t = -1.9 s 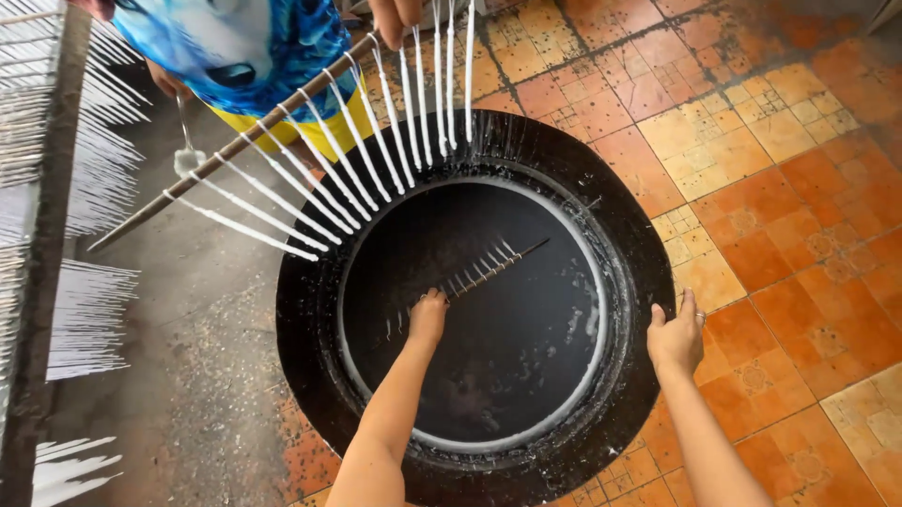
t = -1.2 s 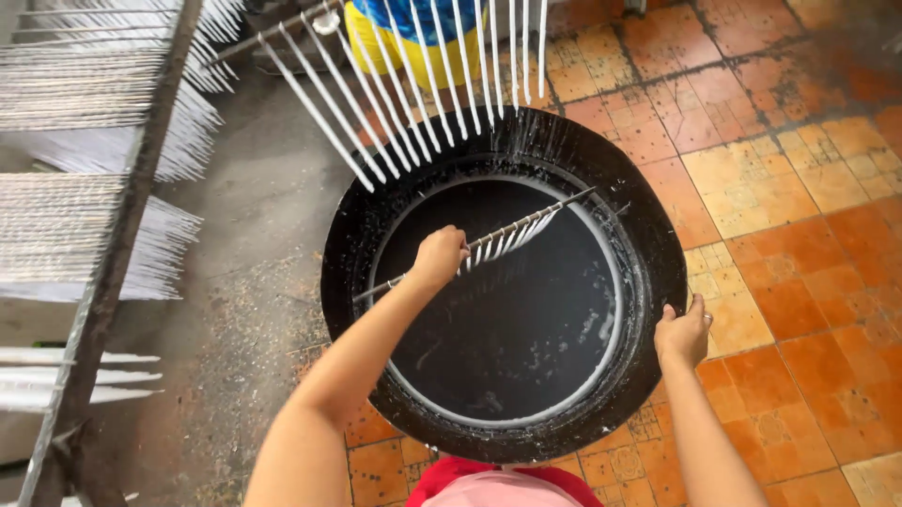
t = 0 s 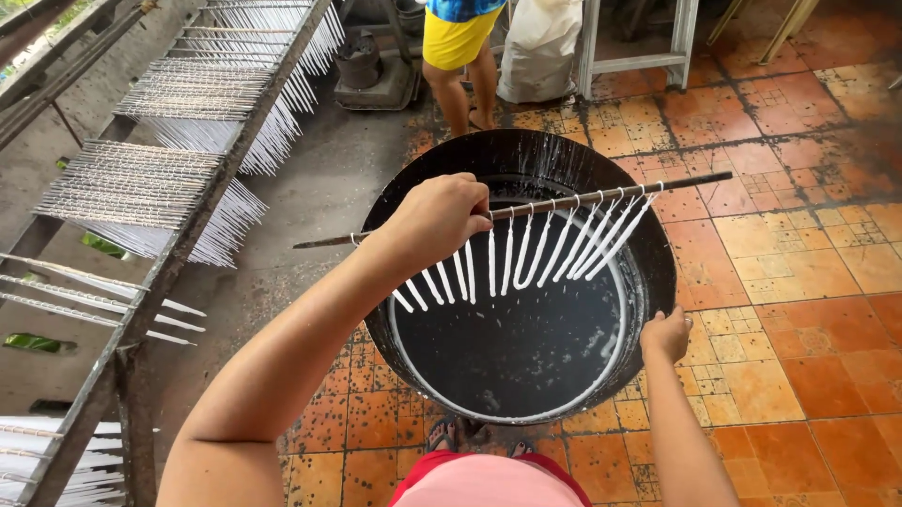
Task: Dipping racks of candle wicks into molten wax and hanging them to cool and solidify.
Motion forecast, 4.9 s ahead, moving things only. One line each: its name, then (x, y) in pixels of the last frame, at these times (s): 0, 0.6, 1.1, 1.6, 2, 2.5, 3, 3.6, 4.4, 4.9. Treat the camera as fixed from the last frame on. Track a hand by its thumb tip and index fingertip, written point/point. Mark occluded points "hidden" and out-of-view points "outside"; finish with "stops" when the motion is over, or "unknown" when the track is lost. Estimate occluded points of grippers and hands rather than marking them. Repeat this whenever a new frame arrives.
wooden rod with hanging white candle wicks: (507, 225) (507, 227) (494, 220) (503, 266) (491, 229) (493, 224) (492, 247) (492, 244) (490, 248) (496, 232)
left hand: (484, 222)/(477, 220) (486, 226)/(479, 221) (482, 227)/(476, 222) (485, 277)/(482, 271) (479, 235)/(473, 230) (475, 225)/(466, 217) (475, 252)/(468, 233) (462, 244)/(460, 221) (458, 245)/(454, 244) (472, 234)/(468, 232)
right hand: (662, 315)/(672, 311) (662, 315)/(673, 310) (665, 314)/(676, 311) (666, 312)/(678, 312) (668, 318)/(679, 316) (582, 212)/(591, 182) (533, 238)/(531, 227) (532, 232)/(529, 222) (531, 241)/(525, 223) (651, 318)/(710, 324)

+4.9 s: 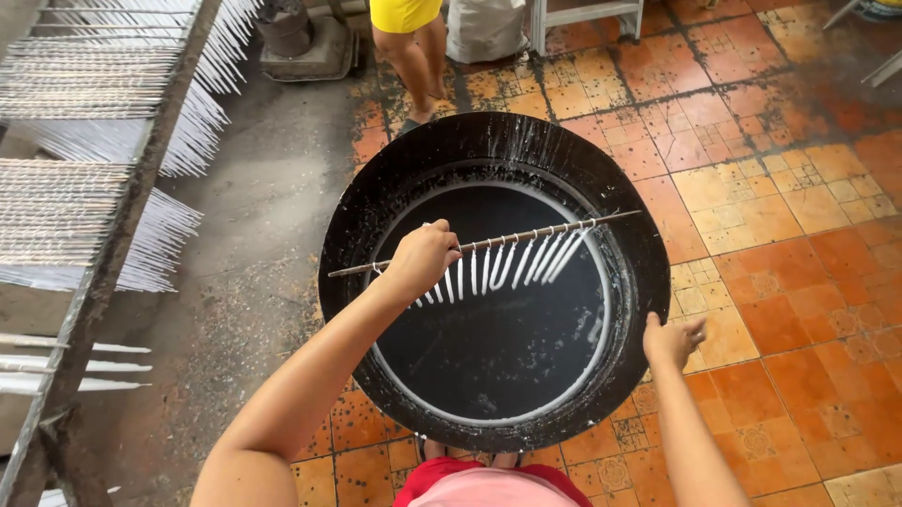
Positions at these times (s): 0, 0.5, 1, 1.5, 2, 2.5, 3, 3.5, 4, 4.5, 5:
wooden rod with hanging white candle wicks: (483, 252) (488, 253) (482, 242) (500, 243) (516, 280) (512, 294) (511, 296) (514, 296) (500, 253) (489, 225) (493, 291)
left hand: (456, 257)/(451, 254) (463, 267)/(458, 263) (459, 250)/(456, 249) (462, 247)/(453, 244) (467, 287)/(459, 280) (456, 301)/(453, 293) (450, 303)/(444, 294) (457, 297)/(453, 289) (452, 265)/(442, 257) (458, 236)/(453, 231) (473, 302)/(470, 297)
right hand: (646, 317)/(705, 319) (653, 310)/(685, 296) (653, 310)/(682, 295) (655, 312)/(682, 300) (655, 313)/(680, 301) (669, 279)/(664, 264) (694, 250)/(669, 230) (722, 248)/(697, 225) (652, 307)/(700, 289) (655, 313)/(684, 296) (657, 308)/(682, 292)

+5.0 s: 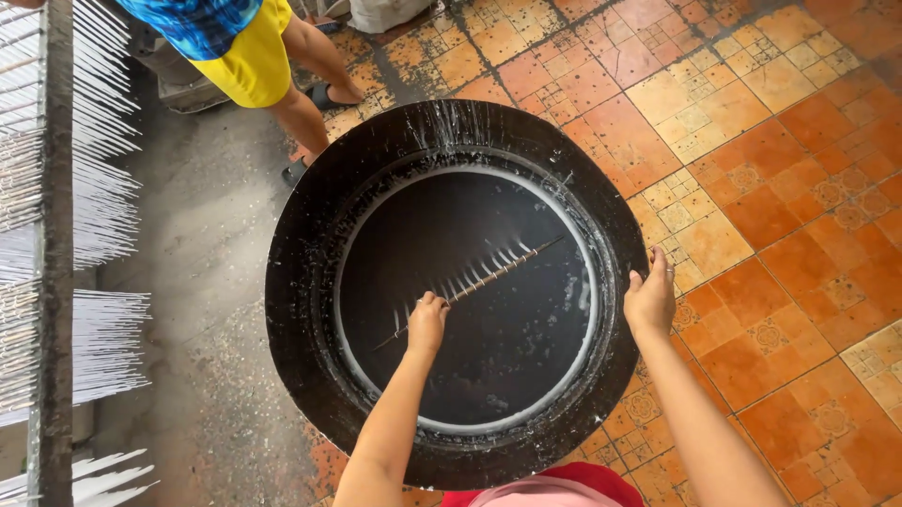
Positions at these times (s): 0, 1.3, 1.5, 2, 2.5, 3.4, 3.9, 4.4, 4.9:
wooden rod with hanging white candle wicks: (465, 292) (450, 306) (453, 333) (399, 399) (385, 411) (404, 432) (430, 375) (488, 351) (446, 267)
left hand: (448, 309)/(443, 305) (399, 336)/(388, 330) (377, 377)/(363, 367) (305, 450)/(290, 433) (307, 448)/(296, 431) (322, 489)/(312, 477) (374, 409)/(361, 400) (457, 375)/(448, 372) (422, 292)/(414, 290)
right hand: (634, 275)/(657, 251) (636, 280)/(655, 260) (639, 283)/(657, 263) (635, 278)/(654, 260) (636, 278)/(670, 256) (600, 297)/(586, 284) (646, 251)/(700, 222) (639, 287)/(660, 267) (636, 285)/(656, 266)

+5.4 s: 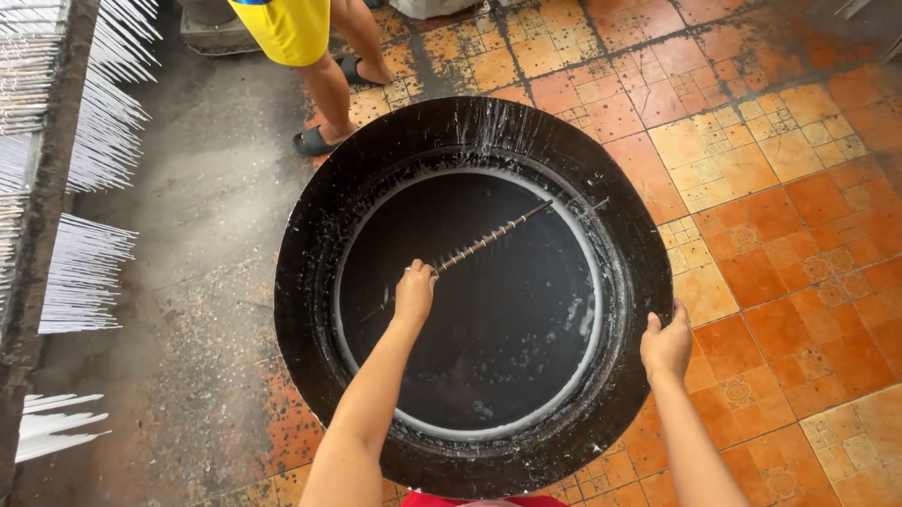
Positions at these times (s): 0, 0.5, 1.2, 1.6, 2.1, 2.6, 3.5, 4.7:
wooden rod with hanging white candle wicks: (457, 259) (448, 251) (479, 302) (515, 383) (530, 437) (525, 436) (530, 438) (445, 254)
left hand: (436, 279)/(429, 274) (430, 267)/(423, 265) (434, 314)/(418, 313) (454, 390)/(442, 384) (467, 438)/(450, 439) (464, 438)/(453, 429) (474, 439)/(460, 429) (411, 269)/(401, 266)
right hand: (654, 319)/(674, 305) (655, 318)/(672, 303) (650, 308)/(665, 294) (657, 320)/(684, 307) (473, 465)/(492, 474) (455, 417)/(471, 455) (459, 428)/(478, 464) (653, 330)/(688, 305)

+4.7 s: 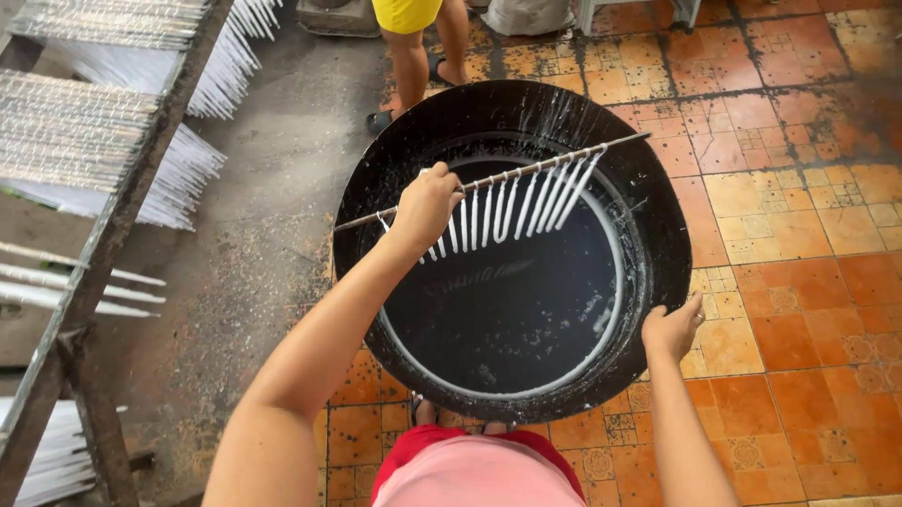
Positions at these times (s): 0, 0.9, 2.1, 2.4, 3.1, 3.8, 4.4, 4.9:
wooden rod with hanging white candle wicks: (490, 192) (487, 179) (570, 217) (567, 223) (561, 229) (574, 249) (567, 250) (546, 243)
left hand: (459, 199)/(452, 193) (465, 192)/(457, 188) (508, 215)/(492, 215) (507, 224)/(496, 217) (508, 230)/(500, 219) (517, 246)/(510, 229) (505, 236)/(502, 230) (493, 243)/(479, 238)
right hand: (661, 312)/(699, 295) (674, 298)/(701, 277) (488, 325)/(534, 279) (483, 316)/(529, 270) (520, 404)/(548, 417) (535, 288)/(543, 332) (594, 322)/(593, 345) (647, 353)/(692, 330)

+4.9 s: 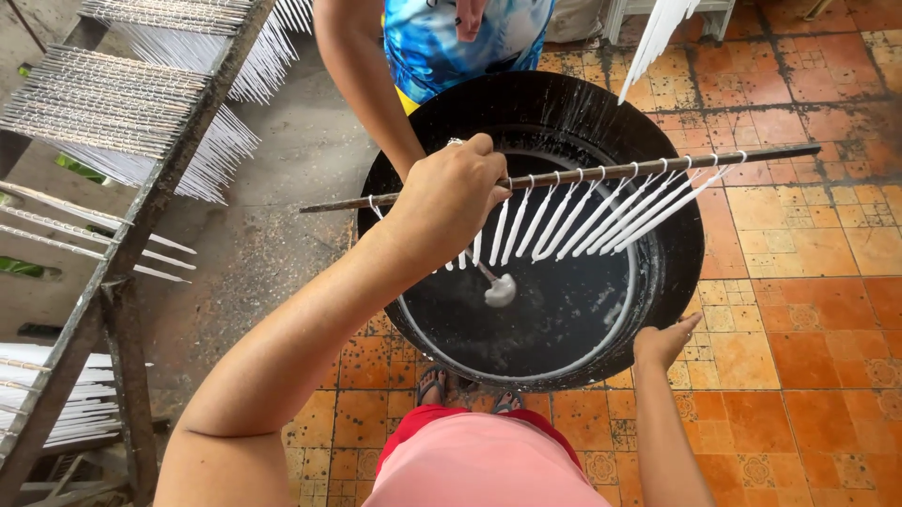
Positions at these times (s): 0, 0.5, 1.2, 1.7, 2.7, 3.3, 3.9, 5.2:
wooden rod with hanging white candle wicks: (554, 194) (539, 241) (520, 279) (531, 278) (507, 201) (508, 251) (514, 253) (616, 147)
left hand: (505, 194)/(493, 188) (496, 244)/(488, 236) (487, 284)/(483, 276) (493, 284)/(490, 275) (486, 211)/(483, 207) (489, 262)/(484, 256) (490, 263)/(485, 257) (558, 75)/(518, 92)
right hand: (651, 336)/(697, 315) (654, 325)/(713, 314) (672, 304)/(702, 291) (673, 304)/(692, 289) stops

